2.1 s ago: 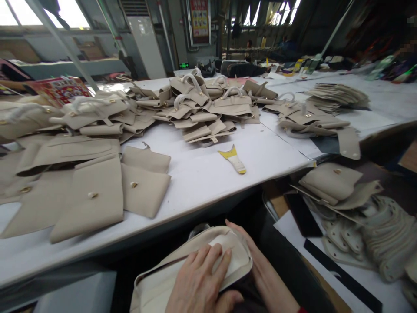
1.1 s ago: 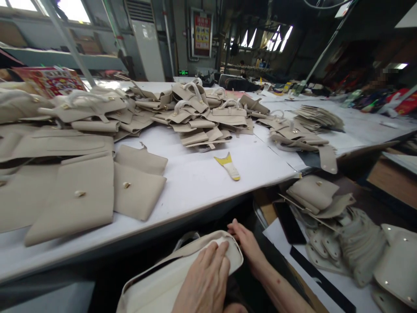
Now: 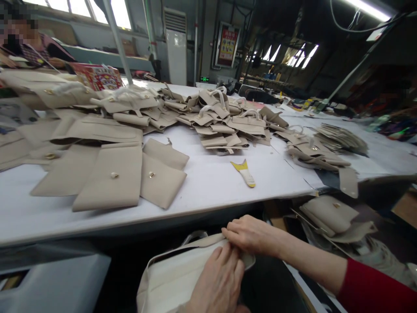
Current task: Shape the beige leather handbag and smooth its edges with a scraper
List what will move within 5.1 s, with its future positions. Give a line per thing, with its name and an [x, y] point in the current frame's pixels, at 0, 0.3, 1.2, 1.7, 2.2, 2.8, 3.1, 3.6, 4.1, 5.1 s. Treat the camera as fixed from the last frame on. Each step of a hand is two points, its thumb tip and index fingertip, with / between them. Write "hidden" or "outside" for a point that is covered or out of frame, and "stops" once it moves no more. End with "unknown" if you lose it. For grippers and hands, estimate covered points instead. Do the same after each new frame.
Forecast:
beige leather handbag: [190, 273] [194, 274] [193, 264] [194, 262] [192, 266] [208, 272] [209, 267] [212, 263] stops
left hand: outside/[241, 261] outside/[240, 265] [255, 302]/[257, 261] [250, 304]/[258, 265] [250, 303]/[257, 266] [240, 235]/[245, 231] [243, 236]/[250, 233] [243, 239]/[247, 241] [241, 241]/[246, 240] [218, 240]/[224, 239]
right hand: [233, 238]/[231, 240] [227, 227]/[226, 234] [251, 246]/[248, 260] [253, 251]/[245, 258] [249, 256]/[240, 258] [252, 253]/[245, 260] [254, 251]/[247, 261] [253, 244]/[254, 267] [245, 238]/[237, 249] [229, 217]/[221, 233]

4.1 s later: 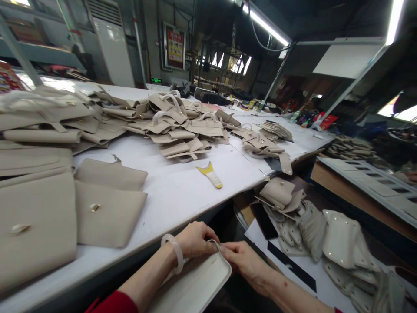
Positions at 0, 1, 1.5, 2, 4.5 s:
beige leather handbag: [192, 281] [191, 284] [193, 284] [173, 294] [181, 306]
left hand: [215, 249]/[220, 245] [192, 260]/[199, 254] [192, 273]/[201, 253] [202, 272]/[203, 254] [147, 284]/[153, 291]
right hand: [219, 246]/[214, 259] [202, 227]/[196, 247] [181, 255]/[190, 263] [181, 227]/[182, 242] outside

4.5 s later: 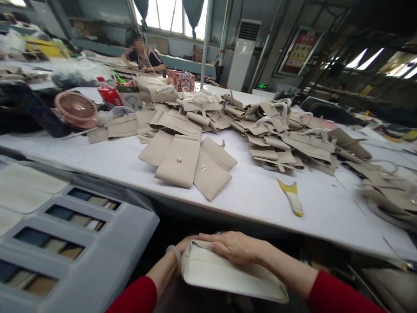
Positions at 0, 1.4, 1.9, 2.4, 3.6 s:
beige leather handbag: [231, 273] [222, 261] [221, 257] [221, 263] [228, 265]
left hand: [211, 236]/[211, 244] [274, 290]/[266, 297] [271, 287]/[265, 296] [271, 289]/[267, 298] [238, 290]/[236, 298]

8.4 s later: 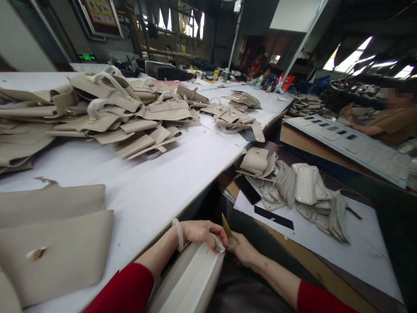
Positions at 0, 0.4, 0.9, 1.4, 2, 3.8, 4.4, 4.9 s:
beige leather handbag: [191, 278] [191, 276] [191, 276] [194, 272] [185, 279] [194, 291] [195, 285] [197, 281]
yellow scraper with taped handle: [229, 235] [245, 264] [236, 268] [235, 271] [220, 267] [202, 226] [217, 212] [210, 225]
left hand: [218, 256]/[227, 248] [221, 255]/[228, 243] [222, 252]/[229, 237] [218, 249]/[229, 226] [209, 247]/[222, 213] [208, 237]/[208, 256] [207, 238]/[188, 221] [206, 236]/[198, 215]
right hand: [220, 242]/[223, 240] [242, 252]/[250, 268] [231, 254]/[238, 271] [225, 254]/[234, 276] [217, 251]/[218, 277] [200, 237]/[206, 244] [212, 208]/[223, 217] [198, 220]/[209, 213]

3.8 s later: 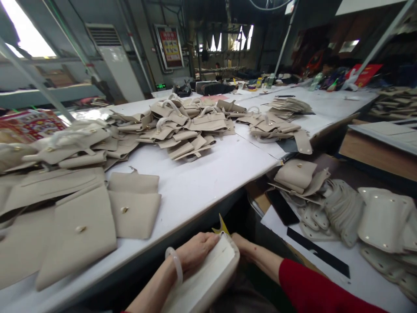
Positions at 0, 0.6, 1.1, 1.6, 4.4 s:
beige leather handbag: [205, 276] [207, 273] [208, 268] [209, 272] [188, 281]
yellow scraper with taped handle: [223, 229] [238, 218] [229, 227] [232, 232] [139, 293]
left hand: [222, 236]/[221, 253] [222, 237]/[210, 219] [221, 235]/[218, 216] [223, 234]/[224, 236] [120, 306]/[140, 291]
right hand: [218, 236]/[223, 245] [231, 212]/[242, 225] [217, 219]/[228, 217] [218, 223]/[229, 222] outside/[137, 296]

